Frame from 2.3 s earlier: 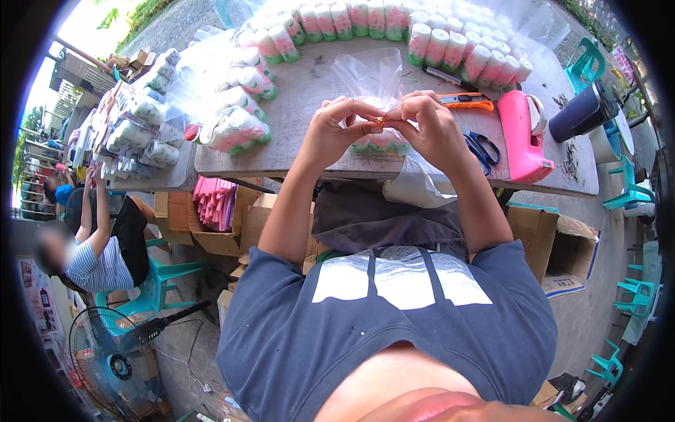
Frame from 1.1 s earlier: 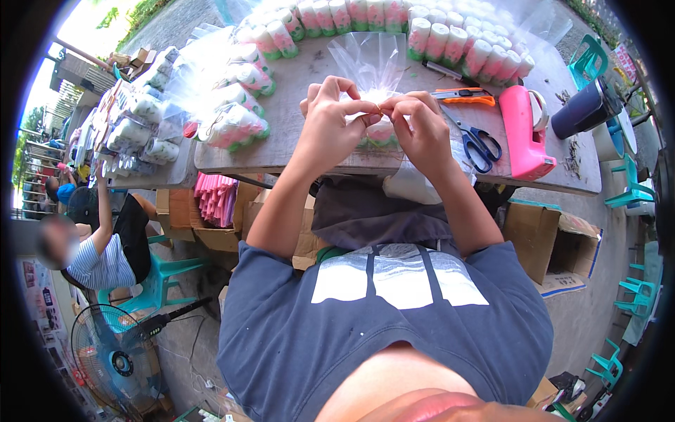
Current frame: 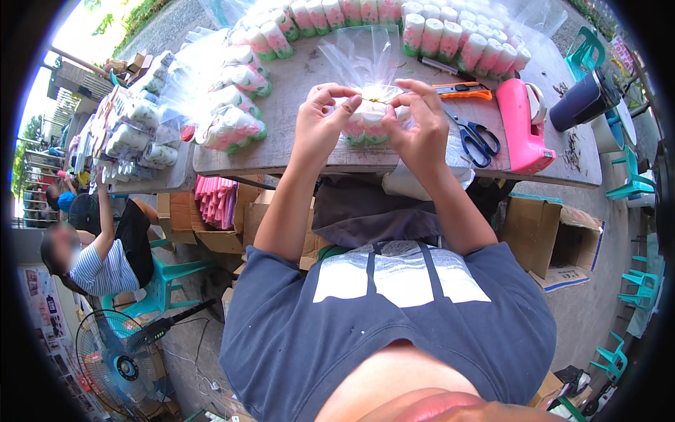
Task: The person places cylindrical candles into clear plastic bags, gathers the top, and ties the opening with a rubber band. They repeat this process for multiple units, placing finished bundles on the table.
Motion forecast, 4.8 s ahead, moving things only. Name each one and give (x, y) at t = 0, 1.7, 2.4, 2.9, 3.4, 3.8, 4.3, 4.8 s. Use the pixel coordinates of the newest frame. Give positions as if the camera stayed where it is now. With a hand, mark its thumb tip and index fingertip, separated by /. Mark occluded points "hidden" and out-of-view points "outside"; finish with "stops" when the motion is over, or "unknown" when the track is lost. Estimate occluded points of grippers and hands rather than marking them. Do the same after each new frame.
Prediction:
blue-handled scissors: (471, 135) (471, 135) (471, 135) (471, 135) (480, 143) (414, 168) (410, 162) (484, 134)
left hand: (357, 100)/(354, 97) (359, 120)/(352, 114) (357, 116)/(351, 110) (357, 118)/(350, 114) (359, 121)/(349, 117) (353, 120)/(347, 116) (357, 125)/(350, 121) (373, 60)/(365, 41)
right hand: (390, 111)/(395, 105) (394, 121)/(404, 112) (394, 113)/(402, 111) (441, 113)/(443, 105) (482, 149)/(486, 130) (411, 190)/(412, 155) (408, 172)/(406, 147) (485, 142)/(492, 124)

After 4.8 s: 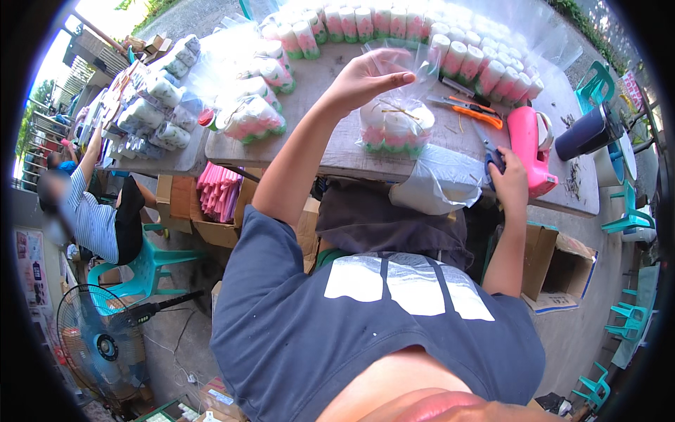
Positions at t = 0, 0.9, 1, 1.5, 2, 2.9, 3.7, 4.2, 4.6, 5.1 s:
clear bag of pink and green candles: (395, 123) (291, 74) (291, 74) (340, 77) (422, 216) (363, 248) (354, 246) (355, 246) (363, 248) (371, 253)
thin gold tie: (399, 110) (294, 51) (303, 53) (363, 73) (444, 244) hidden hidden hidden hidden hidden
left hand: (402, 73)/(396, 54) (274, 31)/(242, 29) (273, 38)/(235, 34) (350, 65)/(341, 50) (381, 176)/(403, 178) (349, 212)/(385, 229) (354, 204)/(374, 227) (358, 204)/(375, 226) (374, 208)/(389, 231) (395, 219)/(404, 243)
right hand: (492, 164)/(500, 148) (480, 46)/(507, 40) (477, 36)/(505, 33) (419, 96)/(403, 100) (431, 175)/(408, 180) (403, 208)/(392, 216) (553, 156)/(554, 149) (548, 186)/(559, 186) (558, 160)/(550, 155) (540, 196)/(540, 200)

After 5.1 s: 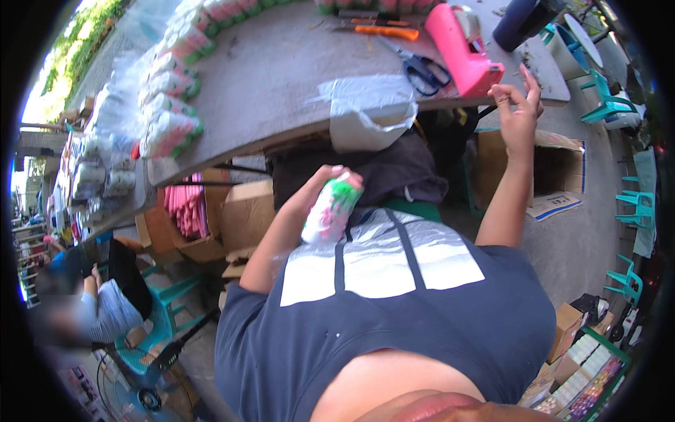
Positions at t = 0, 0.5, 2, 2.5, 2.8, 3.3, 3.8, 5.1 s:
clear bag of pink and green candles: (332, 211) (340, 222) (328, 222) (290, 199) (253, 126) (201, 98) stops
clear bag of pink and green candles: outside outside outside outside outside outside outside (314, 78)
gray-purple cloth: (374, 174) (374, 174) (374, 174) (374, 174) (374, 174) (374, 174) (374, 174) (339, 175)
left hand: (335, 168)/(355, 189) (359, 179)/(375, 190) (320, 172)/(375, 193) (287, 180)/(302, 160) (240, 167)/(275, 146) (260, 174)/(278, 165) (266, 169)/(277, 162) (299, 193)/(286, 186)
right hand: (489, 89)/(492, 96) (365, 201)/(375, 198) (332, 170)/(317, 186) (309, 224)/(270, 212) (226, 89)/(218, 90) (166, 66)/(194, 25) outside (390, 146)/(395, 131)

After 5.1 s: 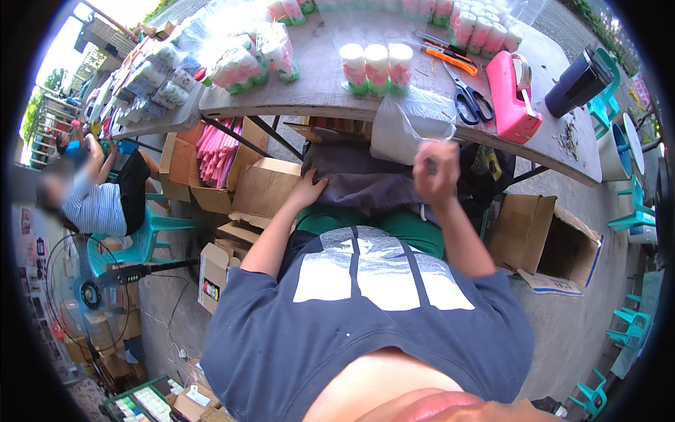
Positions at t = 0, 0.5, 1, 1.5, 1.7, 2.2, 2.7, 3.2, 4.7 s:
clear bag of pink and green candles: (377, 69) (377, 69) (377, 69) (377, 69) (377, 69) (375, 65) (382, 69) (389, 80) (400, 70)
gray-purple cloth: (364, 179) (375, 183) (349, 194) (365, 185) stops
left hand: (322, 178)/(313, 169) (304, 153)/(291, 150) (280, 213)/(248, 187) (317, 130)/(302, 94) (375, 39)/(361, 18) (365, 24)/(367, 14) (399, 50)/(390, 28) (401, 45)/(390, 40) (399, 32)/(401, 24)
right hand: (419, 155)/(427, 140) (409, 213)/(410, 206) (411, 238)/(411, 231) (443, 143)/(454, 121) (399, 31)/(426, 5) (348, 14)/outside (357, 3)/(362, 3) (445, 155)/(431, 150) (408, 17)/(410, 13)

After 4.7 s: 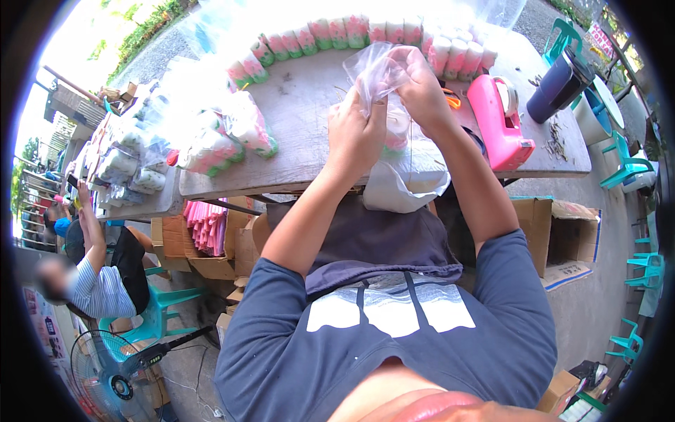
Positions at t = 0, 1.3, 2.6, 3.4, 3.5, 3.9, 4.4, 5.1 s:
clear bag of pink and green candles: (388, 129) (379, 132) stops
thin gold tie: hidden hidden (387, 134) (393, 145) (394, 145) (381, 130) (373, 125) (381, 129)
left hand: (384, 90)/(381, 75) (378, 100)/(373, 72) (374, 137)/(366, 124) (380, 160)/(382, 149) (383, 161)/(384, 149) (371, 136)/(371, 122) (368, 130)/(365, 120) (368, 134)/(363, 127)
right hand: (388, 66)/(388, 59) (372, 128)/(377, 108) (398, 144)/(398, 130) (389, 141)/(386, 130) (389, 141)/(386, 131) (387, 141)/(383, 131) (388, 136)/(381, 122) (390, 134)/(401, 133)

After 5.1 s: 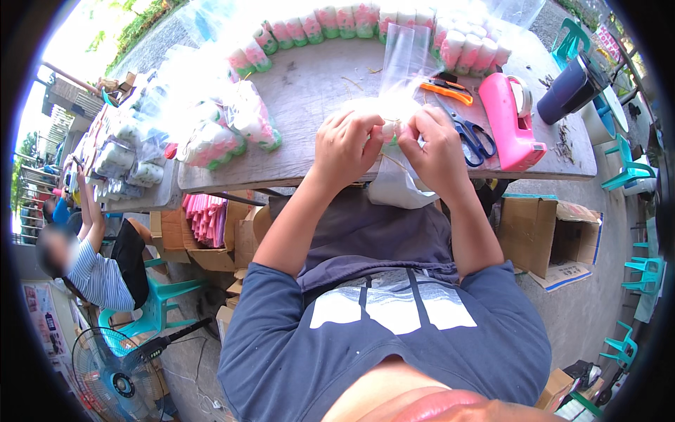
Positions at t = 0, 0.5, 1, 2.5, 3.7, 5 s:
thin gold tie: (393, 124) (395, 129) (386, 128) (379, 118) (389, 115) (383, 120)
left hand: (379, 129)/(375, 122) (376, 134)/(378, 135) (389, 129)/(389, 120) (366, 117)/(378, 123) (371, 127)/(366, 121) (379, 130)/(369, 119)
right hand: (402, 130)/(414, 130) (410, 127)/(420, 129) (416, 120)/(402, 122) (384, 129)/(390, 120) (407, 128)/(407, 120) (391, 128)/(390, 120)

